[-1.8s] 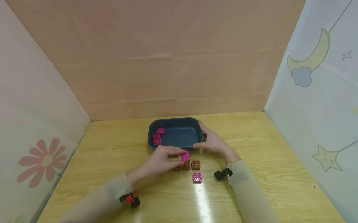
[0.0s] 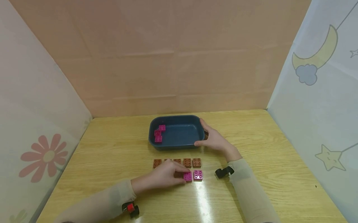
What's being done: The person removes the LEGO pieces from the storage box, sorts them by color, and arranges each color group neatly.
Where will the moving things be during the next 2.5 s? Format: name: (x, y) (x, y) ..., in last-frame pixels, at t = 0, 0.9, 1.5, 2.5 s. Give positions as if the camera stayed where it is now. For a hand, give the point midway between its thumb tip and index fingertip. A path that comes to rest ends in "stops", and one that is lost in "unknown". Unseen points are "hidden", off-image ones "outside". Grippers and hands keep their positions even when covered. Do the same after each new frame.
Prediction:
left hand: (191, 180) (191, 181) (191, 178) (153, 132)

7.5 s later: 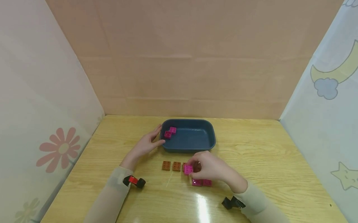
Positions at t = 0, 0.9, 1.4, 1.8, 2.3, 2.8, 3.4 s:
pink LEGO brick: (189, 169) (187, 177) (186, 178) stops
right hand: (192, 174) (191, 181) (190, 182) (191, 183) (191, 183) (188, 175) (180, 136)

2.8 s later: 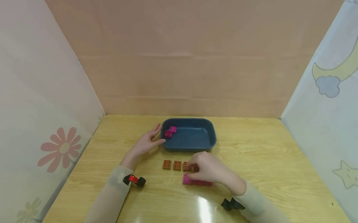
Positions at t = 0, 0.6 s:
right hand: (188, 174) (180, 136)

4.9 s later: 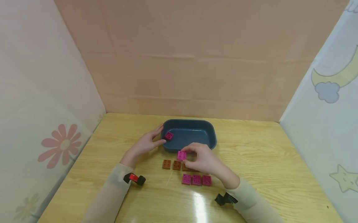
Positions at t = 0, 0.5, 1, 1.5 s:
pink LEGO brick: (182, 155) (179, 164) (177, 172) (176, 175)
right hand: (185, 159) (182, 168) (180, 176) (180, 178)

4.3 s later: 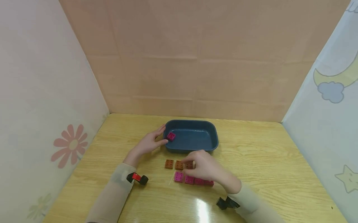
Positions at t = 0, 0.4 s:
right hand: (184, 169) (186, 141)

